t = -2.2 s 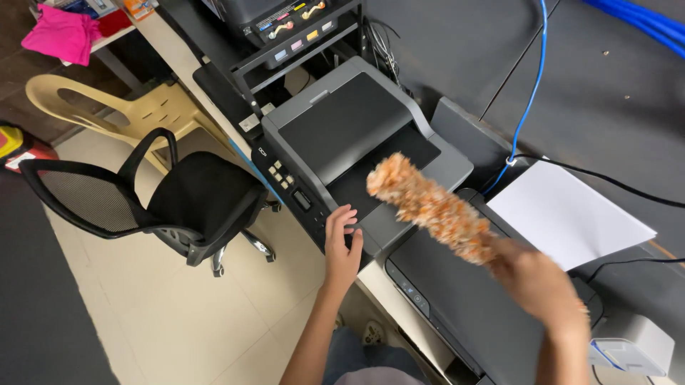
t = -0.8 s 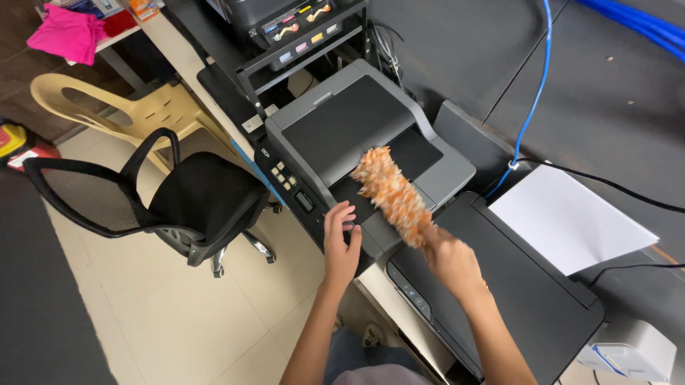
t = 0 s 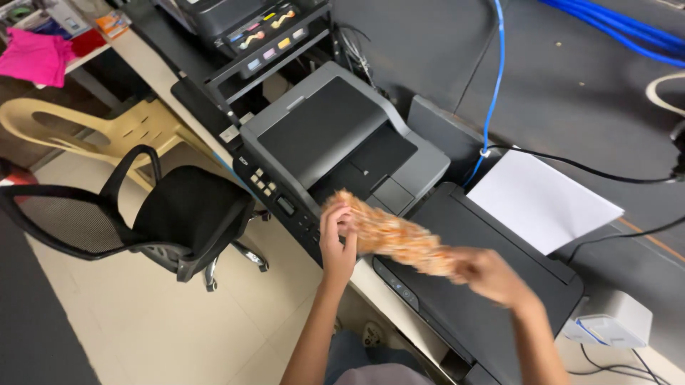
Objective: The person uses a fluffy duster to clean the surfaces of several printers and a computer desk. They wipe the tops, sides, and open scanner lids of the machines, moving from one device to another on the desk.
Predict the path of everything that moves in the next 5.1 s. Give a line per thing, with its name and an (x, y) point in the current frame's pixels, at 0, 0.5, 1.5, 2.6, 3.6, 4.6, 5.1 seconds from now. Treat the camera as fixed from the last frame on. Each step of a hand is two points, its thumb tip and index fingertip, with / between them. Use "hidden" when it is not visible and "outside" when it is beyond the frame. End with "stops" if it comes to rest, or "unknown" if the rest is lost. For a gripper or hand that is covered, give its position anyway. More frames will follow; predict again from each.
orange and white fluffy duster: (405, 243) (420, 250) (460, 220) (417, 236) (409, 241) (372, 272) (340, 215)
left hand: (350, 224)/(348, 208) (352, 208)/(351, 191) (406, 226)/(392, 192) (350, 204)/(340, 186) (292, 233)/(285, 219) (315, 232)/(311, 210) (292, 188)/(283, 166)
right hand: (458, 271)/(439, 250) (467, 283)/(454, 269) (500, 262)/(496, 234) (468, 268)/(461, 251) (428, 294)/(428, 275) (379, 332)/(389, 315) (351, 281)/(362, 260)

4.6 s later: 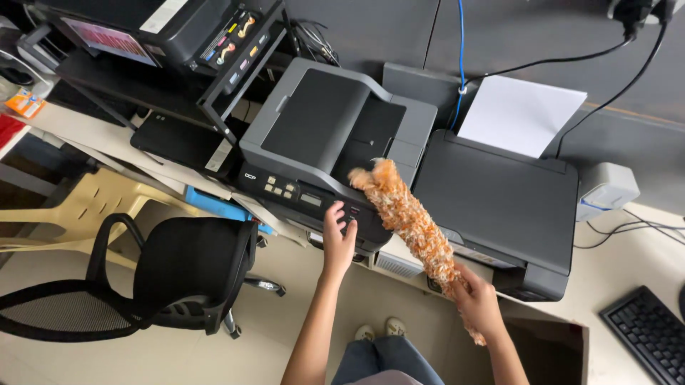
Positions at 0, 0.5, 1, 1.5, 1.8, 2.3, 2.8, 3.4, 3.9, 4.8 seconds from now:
orange and white fluffy duster: (420, 235) (371, 196) (238, 162) (369, 220) (434, 237) (344, 149) (339, 59) outside (331, 141) (303, 133)
gray printer scanner lid: (338, 133) (338, 133) (338, 133) (338, 133) (338, 133) (305, 108) (274, 61) (285, 26) (273, 12) outside
left hand: (354, 222)/(342, 204) (313, 194)/(296, 178) (226, 174)/(216, 164) (299, 190)/(301, 192) (305, 182)/(311, 174) (286, 167)/(291, 169) (289, 82)/(302, 83) (316, 31)/(320, 27) (234, 26)/(255, 22) (217, 145)/(227, 145)
right hand: (452, 282)/(453, 265) (408, 248)/(408, 226) (272, 182)/(264, 165) (398, 257)/(402, 238) (428, 304)/(441, 287) (353, 214)/(363, 194) (369, 134)/(374, 101) (383, 73)/(381, 41) (382, 155)/(378, 142) (345, 138)/(334, 129)

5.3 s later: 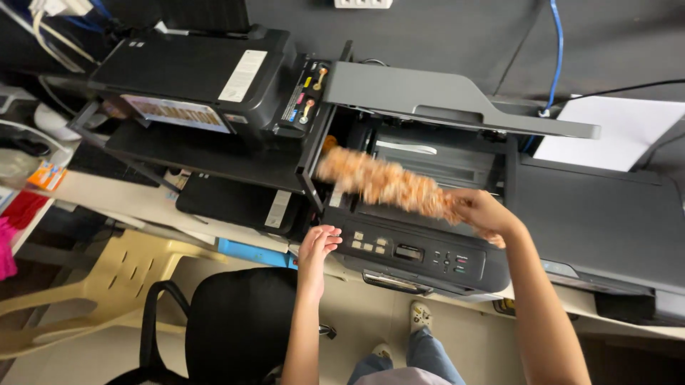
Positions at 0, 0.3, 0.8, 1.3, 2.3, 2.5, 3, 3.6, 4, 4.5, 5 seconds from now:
orange and white fluffy duster: (405, 190) (431, 184) (406, 214) (400, 233) (453, 65) (443, 68) (414, 134) (402, 169) (401, 183) (404, 203) (407, 208)
gray printer scanner lid: (449, 102) (449, 102) (449, 102) (449, 102) (424, 103) (420, 110) (415, 148) (409, 162) (412, 167) (410, 173) (408, 172)
left hand: (324, 232)/(332, 229) (336, 231)/(345, 230) (362, 240)/(372, 239) (377, 238)/(384, 239) (433, 123)/(434, 80) (423, 128)/(421, 88) (409, 185)/(404, 157) (402, 212)/(398, 187) (404, 224)/(402, 202) (394, 240)/(398, 218) (399, 241)/(399, 216)
right hand: (450, 207)/(439, 197) (447, 209)/(450, 195) (433, 252)/(435, 236) (418, 289)/(419, 271) (486, 138)/(507, 111) (463, 137)/(481, 112) (450, 207)/(461, 183) (439, 233)/(449, 214) (443, 246)/(451, 223) (442, 257)/(445, 239) (437, 268)/(444, 247)

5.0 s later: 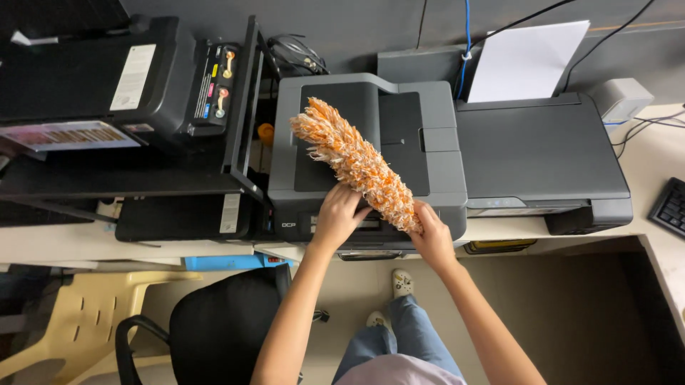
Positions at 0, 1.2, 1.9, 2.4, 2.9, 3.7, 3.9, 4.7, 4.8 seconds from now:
orange and white fluffy duster: (370, 174) (427, 222) (472, 242) (478, 244) (452, 247) (448, 257) (445, 265) (442, 269) (445, 271)
gray printer scanner lid: (367, 141) (383, 129) stops
left hand: (369, 208)/(364, 183) (362, 249)/(364, 247) (405, 228)/(381, 211) (377, 231)/(371, 216) (390, 237)/(369, 224) (368, 233)/(376, 221) (378, 234)/(381, 227) (406, 269)/(409, 258) (403, 271)/(407, 262)
right hand: (410, 227)/(413, 205) (488, 233)/(480, 215) (521, 256)/(516, 252) (527, 262)/(517, 255) (499, 264)/(490, 256) (500, 289)/(489, 275) (488, 298)/(480, 284) (447, 291)/(443, 287) (449, 294)/(446, 291)

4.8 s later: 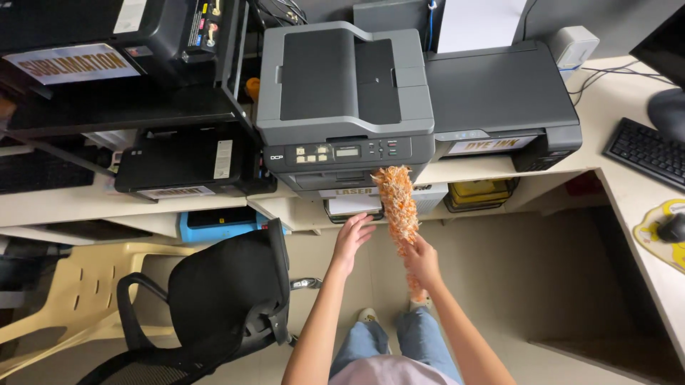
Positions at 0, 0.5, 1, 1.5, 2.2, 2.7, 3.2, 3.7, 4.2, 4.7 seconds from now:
orange and white fluffy duster: (402, 221) (380, 225) (338, 237) (324, 223) (349, 212) (414, 195) (461, 196) (388, 148) outside outside
left hand: (360, 221)/(366, 214) (336, 232)/(342, 225) (321, 239)/(325, 232) (307, 237)/(314, 229) (309, 245)/(313, 239) (344, 232)/(348, 226) (410, 201)/(420, 203) (357, 159)/(363, 152) (242, 114)/(242, 101) (226, 81)/(190, 59)
right hand: (406, 242)/(403, 241) (388, 251)/(386, 247) (377, 270)/(375, 269) (336, 245)/(331, 233) (375, 222)/(369, 210) (442, 192)/(433, 187) (506, 208)/(495, 189) (451, 160)/(440, 146) (328, 11)/outside outside

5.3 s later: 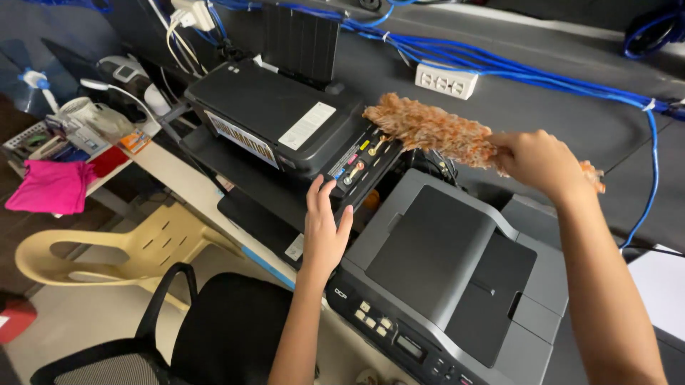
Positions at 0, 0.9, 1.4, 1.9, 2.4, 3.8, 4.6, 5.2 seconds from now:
orange and white fluffy duster: (466, 141) (432, 165) (525, 100) (525, 103) (461, 134) (355, 113) (287, 128) (269, 10)
left hand: (349, 207)/(331, 180) (351, 182)/(316, 151) (362, 172)/(343, 144) (410, 85)/(387, 59) (430, 43)/(419, 42) (293, 164)/(261, 139) (264, 156)/(235, 135) (212, 104)/(171, 78)
right hand: (499, 152)/(484, 138) (474, 169)/(458, 154) (569, 134)/(562, 125) (561, 137)/(562, 122) (503, 156)/(477, 141) (404, 136)/(397, 119) (339, 131)/(326, 114) (303, 56)/(306, 41)

